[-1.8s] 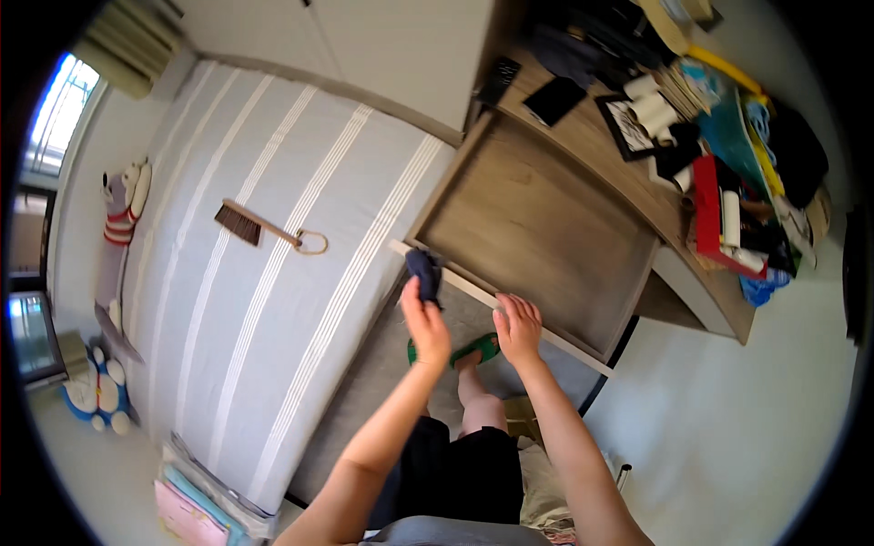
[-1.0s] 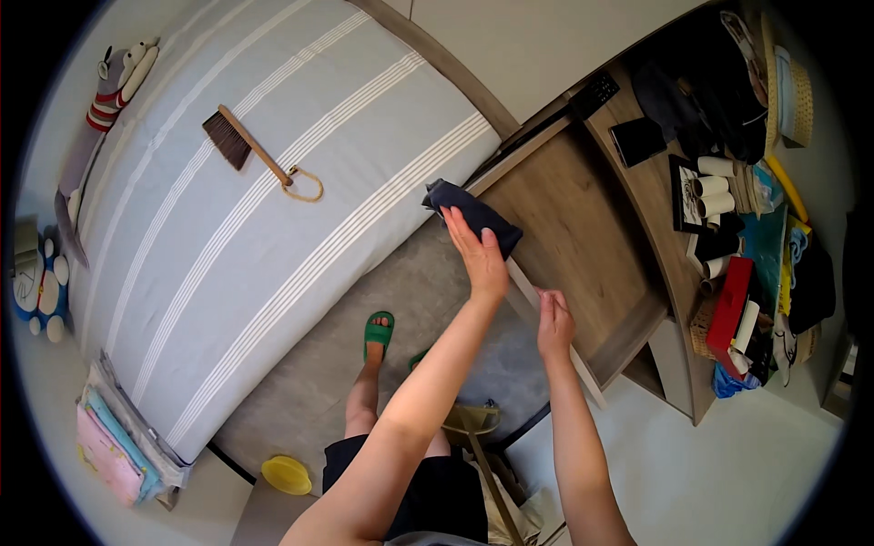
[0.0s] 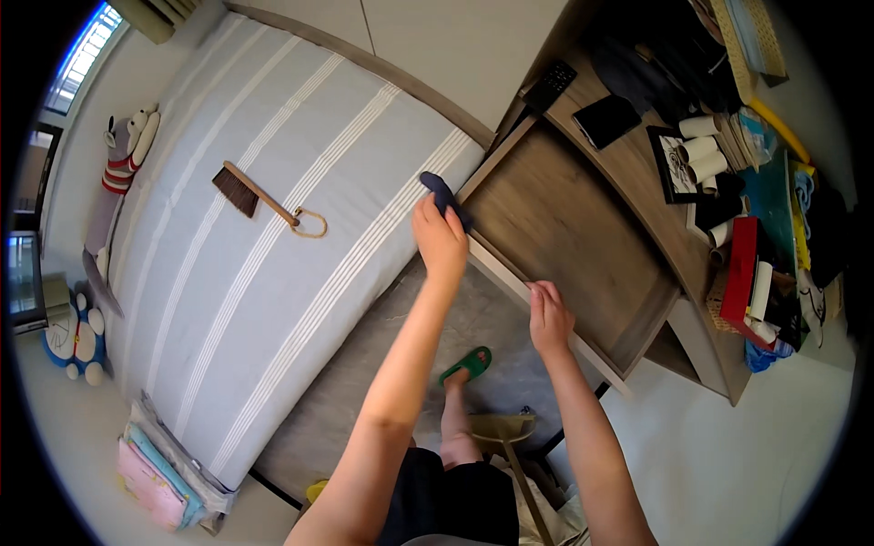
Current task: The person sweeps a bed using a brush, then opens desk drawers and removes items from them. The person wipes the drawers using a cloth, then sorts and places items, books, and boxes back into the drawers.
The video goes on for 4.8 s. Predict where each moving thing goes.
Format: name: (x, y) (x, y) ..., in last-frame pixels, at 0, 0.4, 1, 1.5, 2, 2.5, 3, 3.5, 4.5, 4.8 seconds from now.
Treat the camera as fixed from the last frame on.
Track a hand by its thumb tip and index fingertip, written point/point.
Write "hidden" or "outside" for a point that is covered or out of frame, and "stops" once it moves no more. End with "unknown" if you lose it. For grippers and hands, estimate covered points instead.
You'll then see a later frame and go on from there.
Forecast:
dark blue cloth: (442, 197) (486, 255) (498, 286) (586, 369) (571, 366) (512, 315) (606, 385) (495, 281) (525, 238) (620, 284)
left hand: (448, 210)/(431, 197) (506, 278)/(496, 245) (518, 321)/(532, 304) (548, 363)/(566, 358) (539, 331)/(543, 321) (552, 329)/(553, 318) (557, 317)/(554, 312) (481, 241)/(487, 232) (467, 246)/(474, 242) (466, 235)/(470, 232)
right hand: (534, 290)/(527, 284) (551, 292)/(540, 283) (578, 307)/(574, 293) (578, 364)/(590, 362) (579, 363)/(580, 383) (535, 326)/(536, 312) (616, 374)/(611, 387) (479, 272)/(495, 273) (497, 240)/(509, 218) (604, 268)/(621, 259)

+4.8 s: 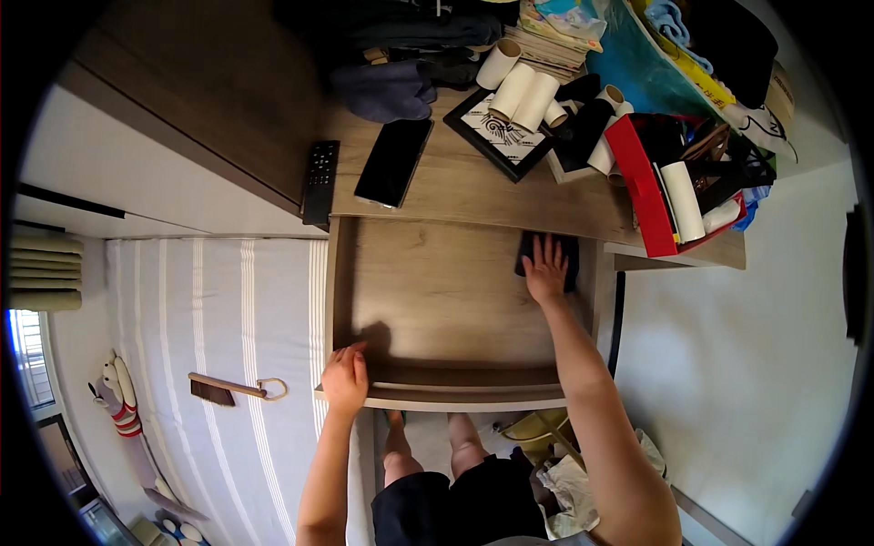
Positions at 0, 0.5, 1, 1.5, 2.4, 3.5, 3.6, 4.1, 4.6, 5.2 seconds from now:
dark blue cloth: (548, 259) (430, 323) (393, 307) (356, 265) (326, 153) stops
red box of belts and rolls: (679, 184) (679, 184) (679, 184) (679, 184) (679, 184) (706, 219) (705, 241) (542, 355) (414, 311) (391, 293)
left hand: (359, 354)/(363, 346) (333, 369)/(326, 352) (337, 372)/(334, 353) (341, 367)/(340, 350) (345, 332)/(352, 321) (600, 181)/(594, 171) (621, 208)/(611, 183) (455, 363)/(447, 321) (343, 337)/(327, 317) (344, 341)/(324, 325)
right hand: (521, 260)/(532, 238) (433, 358)/(412, 342) (388, 340)/(371, 328) (348, 282)/(337, 270) (400, 237)/(411, 220) (675, 302)/(688, 276) (672, 325)/(683, 292) (561, 403)/(564, 369) (472, 335)/(471, 316) (447, 307)/(449, 291)

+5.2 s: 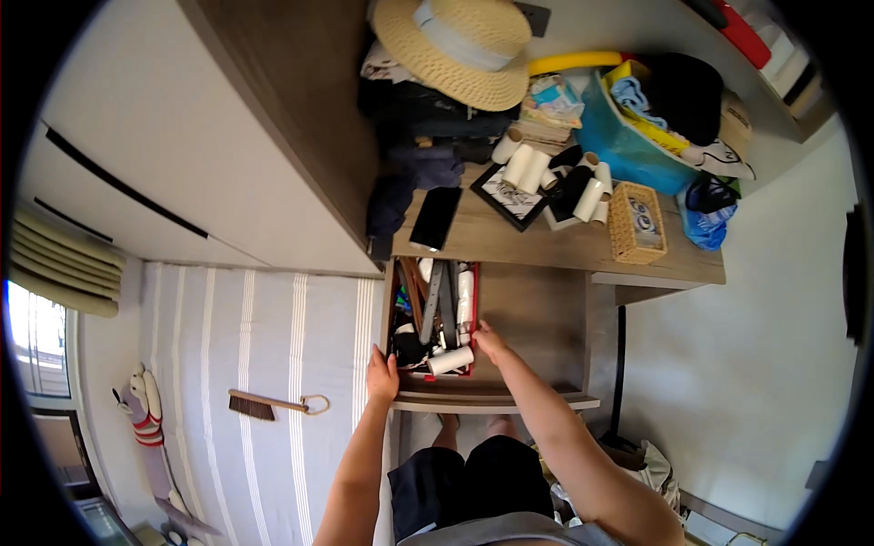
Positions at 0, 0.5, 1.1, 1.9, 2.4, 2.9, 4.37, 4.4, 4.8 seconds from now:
small wicker basket: (636, 222) (636, 222) (636, 250) (541, 316) (515, 338) (523, 314) (520, 282) stops
left hand: (394, 355)/(376, 343) (521, 305)/(525, 291) (643, 278)/(650, 249) (549, 339)/(545, 286) (529, 361)/(523, 323) (498, 346)/(497, 327) (589, 224)/(575, 208) (589, 221)/(574, 205) (598, 229)/(587, 226)
right hand: (475, 331)/(477, 320) (605, 292)/(601, 290) (647, 283)/(644, 282) (571, 341)/(570, 332) (536, 358)/(538, 352) (530, 347)/(530, 340) (599, 212)/(615, 193) (600, 209)/(614, 190) (610, 224)/(609, 219)

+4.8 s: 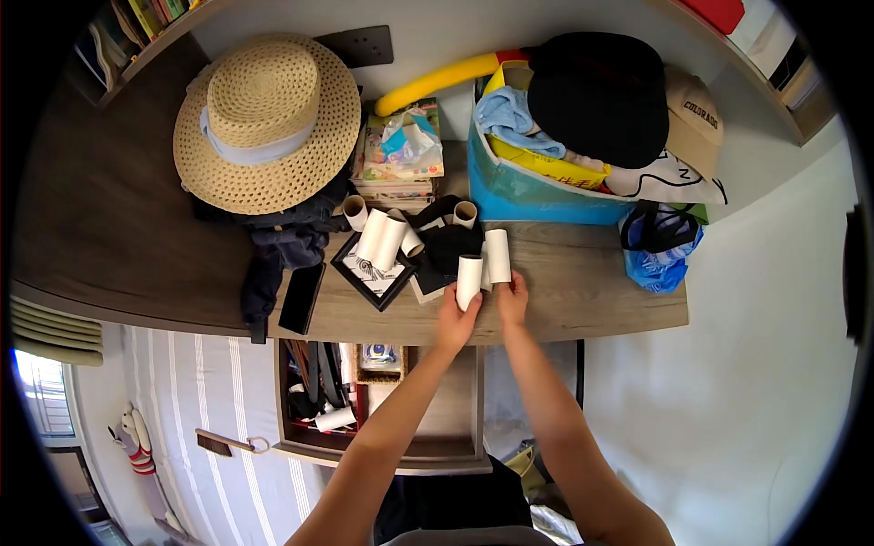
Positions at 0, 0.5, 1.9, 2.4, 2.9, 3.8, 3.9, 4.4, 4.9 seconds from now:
white cardboard tube: (468, 280) (453, 366) (420, 347) (420, 347) (420, 347) (420, 347) (420, 347) hidden hidden
pair of white cardboard tubes: (494, 259) (478, 353) (444, 348) (444, 348) (444, 348) (444, 348) (444, 348) hidden hidden
pair of white cardboard tubes: (381, 239) (381, 239) (381, 239) (381, 239) (381, 260) (413, 402) (418, 397) (440, 360) (431, 353)
white cardboard tube: (408, 240) (408, 240) (408, 240) (408, 240) (404, 250) (452, 405) (455, 400) (470, 358) (461, 354)
left hand: (480, 292)/(469, 286) (463, 376)/(461, 367) (433, 367)/(429, 356) (389, 284)/(373, 270) (406, 278)/(368, 249) (420, 407)/(428, 400) (427, 401)/(433, 394) (445, 361)/(439, 356) (440, 371)/(441, 353)
right hand: (511, 274)/(513, 266) (488, 371)/(486, 360) (461, 370)/(466, 356) (420, 284)/(420, 266) (409, 269)/(425, 250) (459, 416)/(474, 405) (462, 409)/(475, 400) (464, 367)/(477, 360) (458, 367)/(463, 356)

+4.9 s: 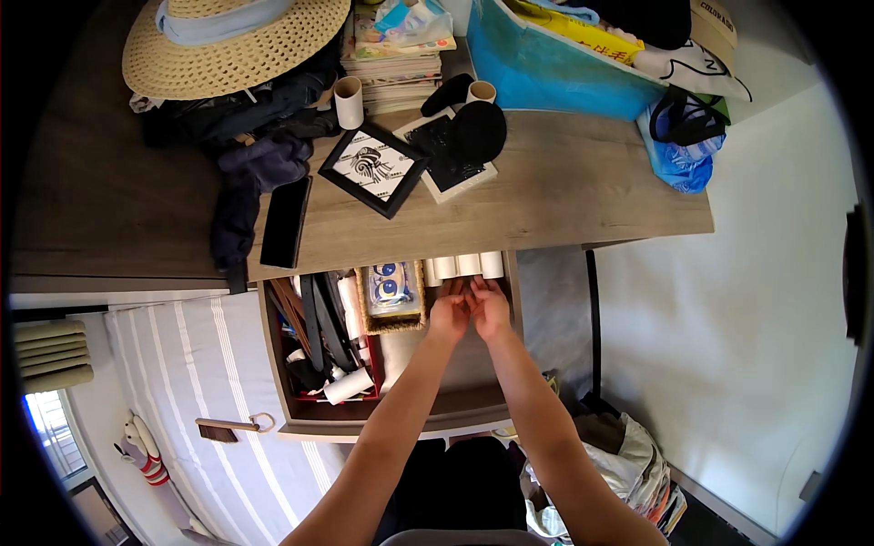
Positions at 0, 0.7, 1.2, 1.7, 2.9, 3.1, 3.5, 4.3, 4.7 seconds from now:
white cardboard tube: (348, 102) (348, 102) (341, 113) (444, 306) (432, 278) (427, 271) stops
white cardboard tube: (481, 94) (472, 92) (489, 91) (475, 300) (485, 265) stops
left hand: (455, 297)/(451, 276) (360, 141)/(331, 135) (369, 129)/(338, 142) (454, 317)/(449, 328) (430, 292)/(437, 290) (423, 283)/(431, 281) (431, 295)/(430, 286) (374, 197)/(345, 204) (395, 184)/(389, 191)
right hand: (475, 290)/(478, 276) (462, 116)/(481, 95) (502, 121)/(526, 106) (489, 318)/(491, 316) (466, 286)/(474, 275) (459, 269)/(472, 268) (466, 279)/(466, 279) (441, 155)/(491, 120) (495, 162)/(505, 156)

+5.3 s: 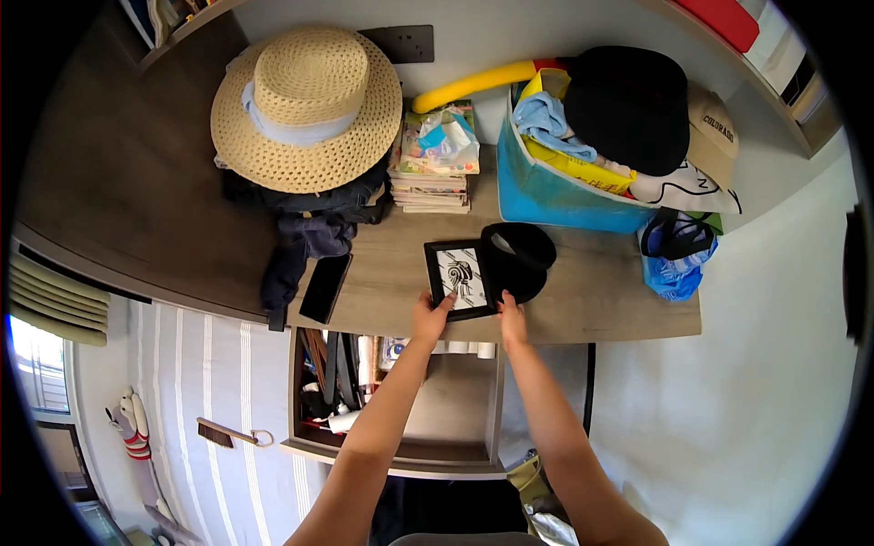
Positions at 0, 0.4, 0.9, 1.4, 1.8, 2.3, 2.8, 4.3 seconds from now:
wooden desk drawer: (396, 401) (396, 401) (396, 401) (396, 401) (396, 401) (396, 401) (396, 401) (375, 340)
black picture frame with drawing: (462, 278) (438, 387) (418, 425) (412, 421) (409, 423) (405, 425) (405, 425) hidden
white frame with black picture: (432, 332) (412, 379) hidden hidden hidden hidden hidden hidden
black earmuffs: (518, 259) (537, 365) (483, 409) (467, 404) (463, 372) (456, 380) (465, 391) hidden
left hand: (449, 297)/(439, 292) (421, 401)/(415, 380) (409, 422)/(418, 401) (399, 408)/(406, 396) (415, 423)/(418, 409) (411, 463)/(411, 451) (407, 431)/(409, 427) (329, 353)/(323, 340)
right hand: (502, 290)/(500, 293) (512, 394)/(511, 382) (481, 437)/(475, 430) (466, 429)/(460, 429) (466, 401)/(461, 401) (443, 414)/(450, 399) (462, 424)/(473, 414) (437, 351)/(433, 342)

